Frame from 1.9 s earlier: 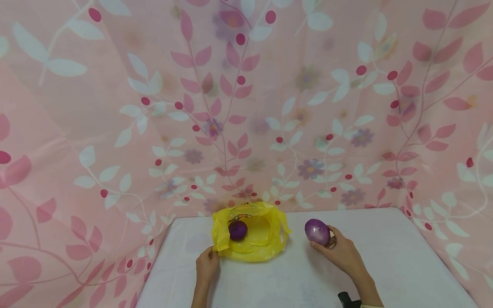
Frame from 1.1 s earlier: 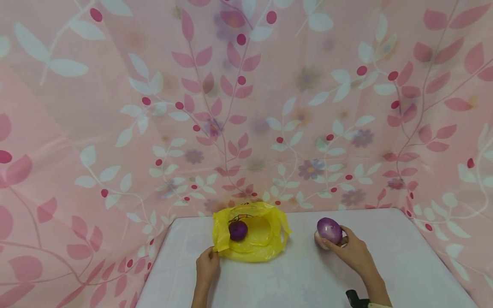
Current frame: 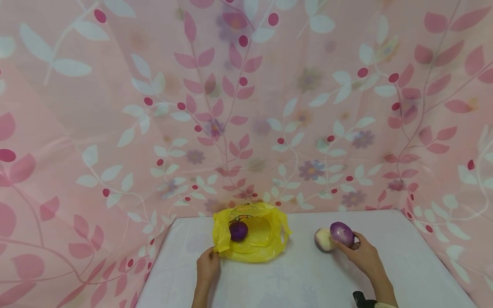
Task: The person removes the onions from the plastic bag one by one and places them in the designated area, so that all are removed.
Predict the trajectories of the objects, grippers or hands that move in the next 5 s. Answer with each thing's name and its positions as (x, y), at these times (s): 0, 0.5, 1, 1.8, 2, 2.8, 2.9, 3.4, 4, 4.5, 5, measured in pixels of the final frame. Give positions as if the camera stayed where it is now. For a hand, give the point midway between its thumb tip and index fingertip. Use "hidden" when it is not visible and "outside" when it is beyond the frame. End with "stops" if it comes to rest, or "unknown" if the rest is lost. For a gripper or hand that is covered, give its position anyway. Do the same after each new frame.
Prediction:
light purple onion: (342, 234) (347, 235) (349, 238) (350, 240) stops
right hand: (345, 239) (351, 241) (353, 243) (353, 246) (353, 247) (354, 249) (355, 249) (358, 249) (361, 248) (361, 244) (358, 242)

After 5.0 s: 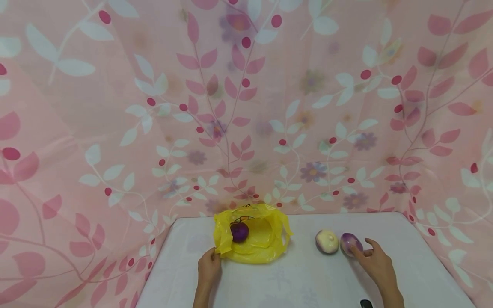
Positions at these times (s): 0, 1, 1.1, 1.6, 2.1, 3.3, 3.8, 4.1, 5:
right hand: (360, 244) (332, 244) (331, 243) (324, 243) (314, 243) (297, 242) (290, 242) (285, 241) (269, 240)

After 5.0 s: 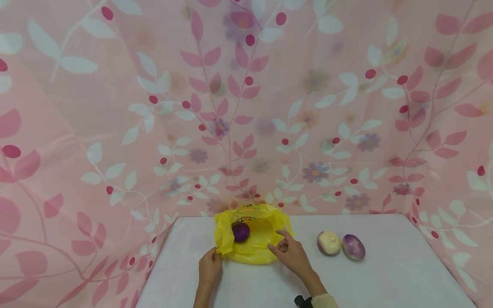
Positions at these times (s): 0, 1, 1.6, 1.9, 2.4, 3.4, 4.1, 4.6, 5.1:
right hand: (271, 241) (258, 236) (252, 232) (250, 230) (248, 231) (240, 230) stops

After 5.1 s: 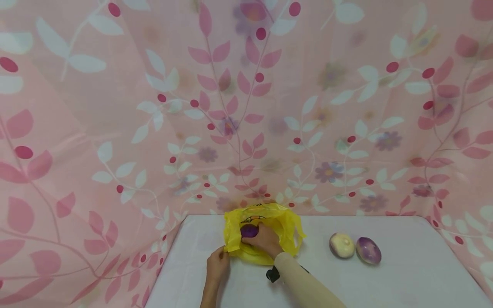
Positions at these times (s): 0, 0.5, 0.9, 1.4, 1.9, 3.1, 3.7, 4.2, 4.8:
dark purple onion: (250, 232) (251, 233) (252, 235) (255, 236) (261, 237) (272, 237) (280, 239) (295, 241) (310, 243)
right hand: (247, 234) (249, 234) (252, 236) (255, 237) (260, 239) (272, 239) (280, 241) (295, 243) (310, 246)

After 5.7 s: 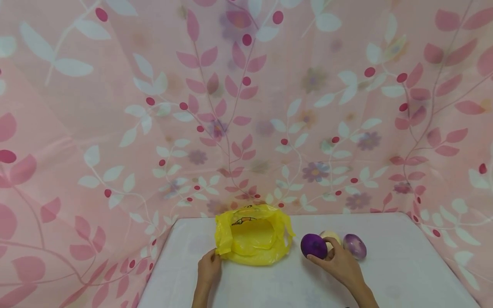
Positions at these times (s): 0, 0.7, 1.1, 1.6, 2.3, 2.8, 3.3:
dark purple onion: (313, 247) (327, 254) (331, 258) (337, 261) (343, 263) stops
right hand: (315, 250) (329, 257) (335, 260) (342, 264) (346, 267) stops

